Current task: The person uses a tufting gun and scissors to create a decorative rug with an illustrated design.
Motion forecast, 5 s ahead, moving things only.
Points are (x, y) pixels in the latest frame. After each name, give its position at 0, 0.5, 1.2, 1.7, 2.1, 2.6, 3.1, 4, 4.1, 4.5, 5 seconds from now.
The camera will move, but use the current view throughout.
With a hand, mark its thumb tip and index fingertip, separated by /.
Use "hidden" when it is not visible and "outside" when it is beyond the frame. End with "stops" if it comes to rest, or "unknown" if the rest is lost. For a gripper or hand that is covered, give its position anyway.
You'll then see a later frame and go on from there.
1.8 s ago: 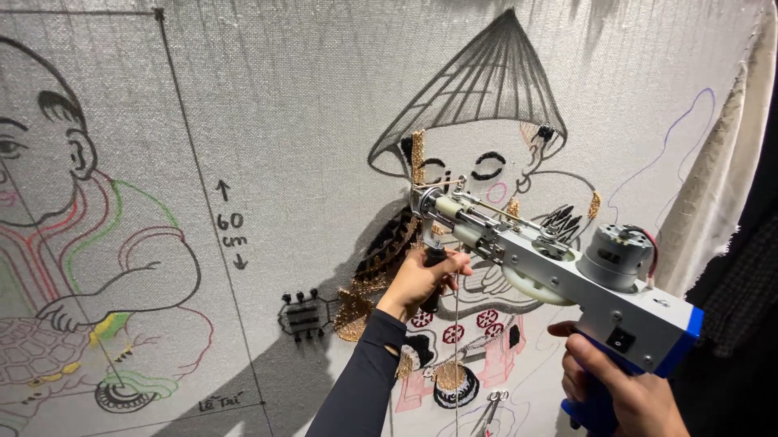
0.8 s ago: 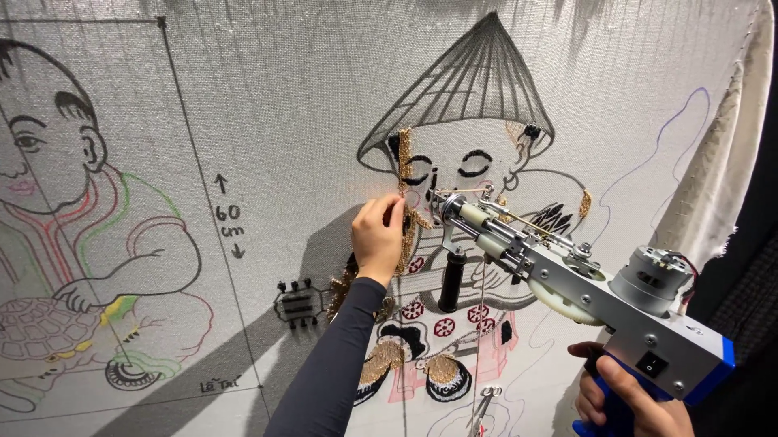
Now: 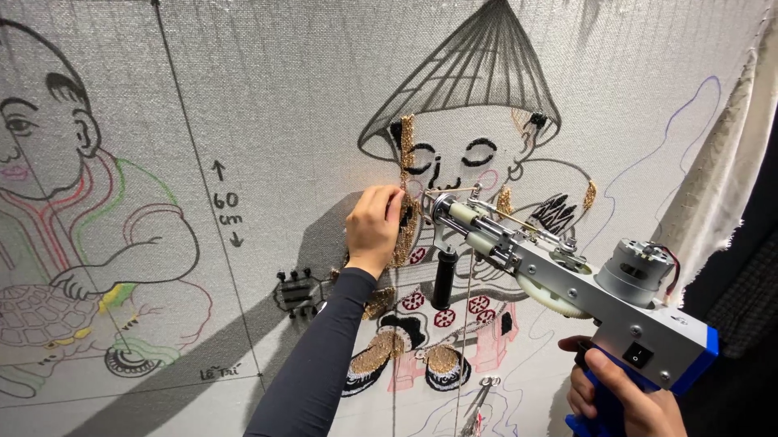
silver and blue tufting gun: (571, 291) (556, 285) (542, 276) (523, 272) (512, 270) (506, 273) (505, 273) stops
left hand: (400, 193)/(397, 192) (425, 240)/(415, 245) (452, 262)/(442, 257) (446, 255)/(428, 252) (437, 251)/(422, 253) (435, 249)/(419, 251) (435, 249)/(423, 247) (434, 243)/(423, 240) (435, 243)/(423, 240) (427, 242)/(423, 237) (430, 237)/(423, 236)
right hand: (591, 351)/(569, 348) (573, 345)/(560, 340) (548, 328)/(539, 328) (519, 322)/(514, 327) (498, 322)/(502, 323) (488, 325)/(486, 331) (484, 327)/(486, 332) (482, 324)/(482, 330) (481, 325)/(483, 329) (477, 322)/(486, 326) (482, 323)/(489, 325)

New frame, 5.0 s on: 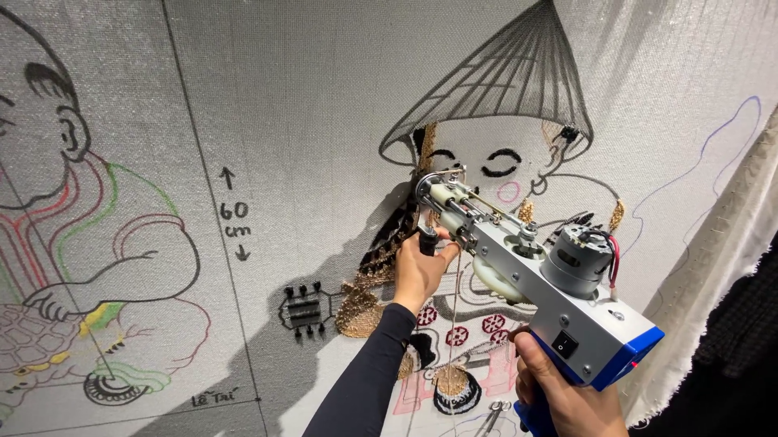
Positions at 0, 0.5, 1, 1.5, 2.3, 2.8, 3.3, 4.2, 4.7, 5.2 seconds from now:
silver and blue tufting gun: (539, 280) (542, 279) (546, 276) (613, 311) (607, 311) (598, 307) (584, 310) (602, 304) (601, 300) (566, 289)
left hand: (454, 245)/(447, 244) (456, 243)/(450, 240) (455, 242)/(453, 238) (499, 278)/(504, 279) (418, 201)/(408, 201) (411, 202)/(403, 199) (418, 218)/(412, 210) (495, 288)/(486, 289) (500, 286)/(490, 287) (480, 261)/(472, 253)
right hand: (522, 342)/(528, 343) (524, 336)/(530, 342) (535, 341)/(539, 347) (626, 387)/(595, 363) (630, 391)/(590, 369) (617, 387)/(581, 368) (607, 388)/(575, 371) (629, 376)/(594, 363) (619, 369)/(594, 360) (569, 358)/(574, 358)

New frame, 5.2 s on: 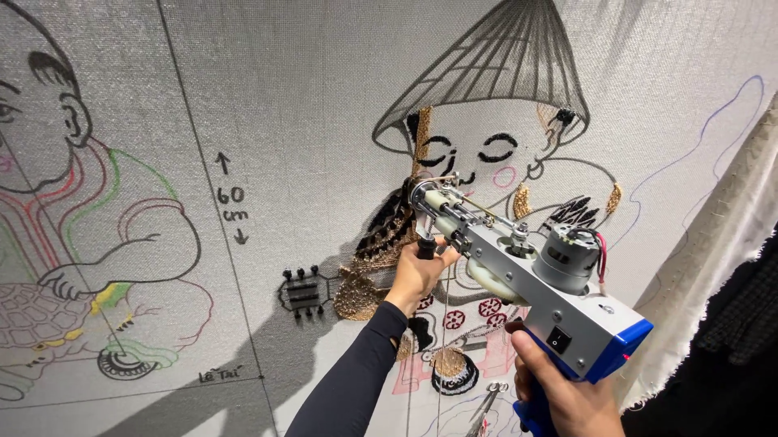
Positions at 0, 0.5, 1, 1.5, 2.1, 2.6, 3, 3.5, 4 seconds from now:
silver and blue tufting gun: (530, 277) (532, 281) (525, 277) (574, 295) (598, 302) (593, 306) (590, 305) stops
left hand: (455, 250)/(449, 243) (440, 241)/(429, 241) (452, 248)/(436, 243) (473, 266)/(475, 270) (428, 211)/(411, 197) (405, 191)/(401, 192) (405, 204)/(396, 204) (404, 199)/(398, 202) (417, 189)/(404, 171)
right hand: (520, 340)/(527, 341) (517, 342)/(524, 345) (512, 340)/(518, 345) (587, 370)/(573, 357) (616, 384)/(586, 361) (607, 380)/(580, 362) (605, 378)/(578, 360) (602, 380)/(576, 363) (600, 380)/(571, 364)

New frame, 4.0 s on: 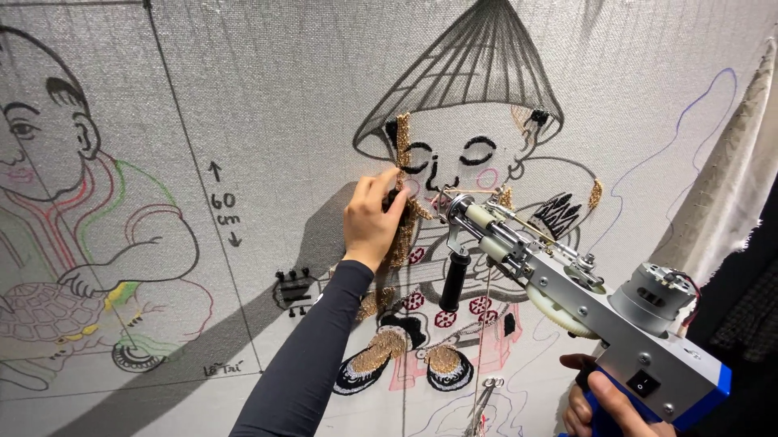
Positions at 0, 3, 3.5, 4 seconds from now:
silver and blue tufting gun: (581, 305) (525, 339) (522, 350) (504, 351)
left hand: (406, 190)/(394, 174) (427, 323)/(426, 319) (424, 328)/(423, 328) (420, 323)/(419, 319)

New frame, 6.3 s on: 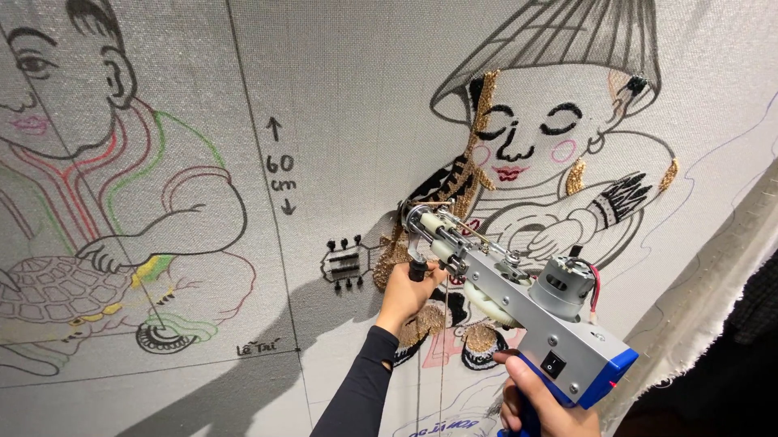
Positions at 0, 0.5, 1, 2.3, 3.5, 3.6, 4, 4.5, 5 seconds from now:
silver and blue tufting gun: (517, 301) (498, 303) (504, 305) (502, 300) (502, 299) (504, 298) (508, 295) (509, 295) (536, 306)
left hand: (443, 272)/(438, 272) (428, 265)/(427, 265) (427, 261)/(426, 268) (427, 253)/(420, 266) (427, 252)/(418, 266) (428, 250)/(418, 266) (431, 248)/(421, 264) (429, 249)/(420, 263) (451, 271)/(450, 261)
right hand: (510, 365)/(506, 355) (480, 369)/(495, 354) (482, 367)/(477, 365) (477, 355)/(475, 358) (476, 356)/(477, 360) (477, 356)/(477, 359) (480, 357)/(480, 359) (480, 355)/(478, 359) (529, 379)/(507, 362)

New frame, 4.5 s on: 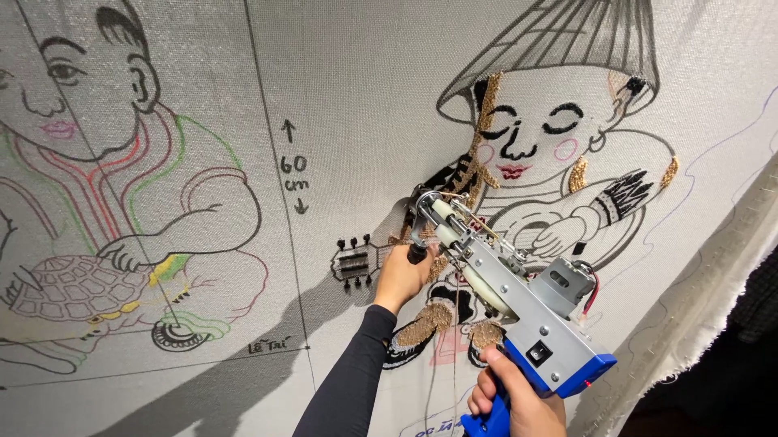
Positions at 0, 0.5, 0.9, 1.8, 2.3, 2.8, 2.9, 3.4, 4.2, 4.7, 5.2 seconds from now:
silver and blue tufting gun: (514, 294) (542, 304) (580, 314) (583, 312) (584, 312) (576, 315) (572, 316) (559, 314) (555, 305) (538, 293) (536, 290)
left hand: (434, 248)/(425, 263) (456, 271)/(454, 261) (478, 278)/(477, 282) (410, 213)/(400, 191) (401, 207)/(392, 205) (400, 204)/(395, 208) (400, 205)/(394, 207) (404, 203)/(398, 205) (428, 245)/(422, 238) (456, 274)/(452, 268) (456, 271)/(453, 267)
right hand: (488, 353)/(485, 357) (536, 377)/(514, 361) (583, 398)/(556, 372) (593, 400)/(561, 369) (592, 402)/(561, 370) (582, 398)/(556, 371) (580, 399)/(554, 374) (567, 395)/(540, 374) (566, 386)/(538, 365) (548, 369)/(526, 353) (545, 366)/(533, 354)

